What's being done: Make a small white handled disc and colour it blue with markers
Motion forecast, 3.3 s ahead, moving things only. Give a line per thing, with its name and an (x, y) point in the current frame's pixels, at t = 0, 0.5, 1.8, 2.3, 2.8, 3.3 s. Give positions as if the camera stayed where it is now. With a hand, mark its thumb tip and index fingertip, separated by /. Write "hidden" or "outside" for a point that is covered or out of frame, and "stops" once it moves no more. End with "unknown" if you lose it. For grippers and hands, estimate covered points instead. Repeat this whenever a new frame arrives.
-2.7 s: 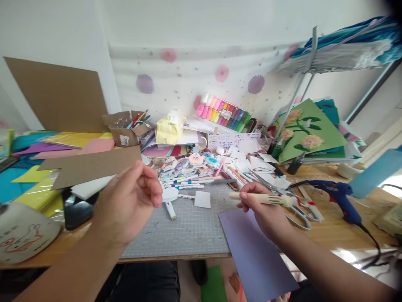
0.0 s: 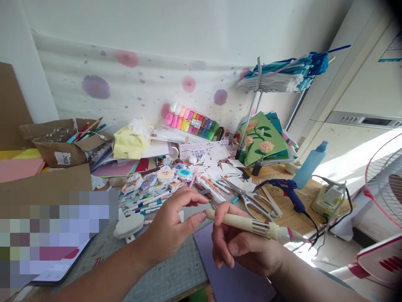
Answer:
cream multi-colour ballpoint pen: (251, 226) (228, 215) (232, 221) (232, 221) (233, 219) (233, 218)
left hand: (205, 212)/(208, 205) (200, 214)/(195, 223) (200, 263)/(206, 268) (200, 265)/(206, 270) (201, 266)/(206, 270) (198, 268)/(205, 271)
right hand: (231, 251)/(221, 224) (215, 222)/(203, 226) (210, 224)/(219, 230) (210, 225)/(221, 231) (213, 218)/(223, 225) (212, 218)/(223, 227)

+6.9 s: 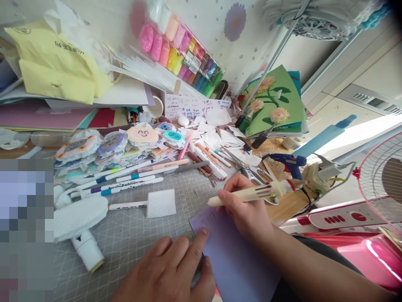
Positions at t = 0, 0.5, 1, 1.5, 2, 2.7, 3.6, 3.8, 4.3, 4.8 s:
cream multi-colour ballpoint pen: (246, 195) (237, 198) (240, 192) (240, 193) (238, 197) stops
right hand: (219, 191)/(227, 196) (212, 198)/(225, 206) (214, 195)/(226, 200) (215, 197)/(226, 201) (213, 198)/(224, 204) stops

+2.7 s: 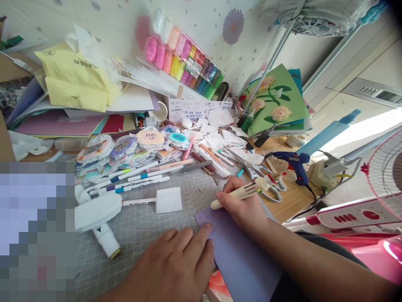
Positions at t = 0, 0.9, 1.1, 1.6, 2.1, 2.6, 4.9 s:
right hand: (218, 193)/(229, 200) (219, 195)/(232, 200) (219, 193)/(232, 200) (217, 193)/(230, 200) (217, 193)/(230, 201) (218, 194)/(230, 200) (224, 191)/(236, 195)

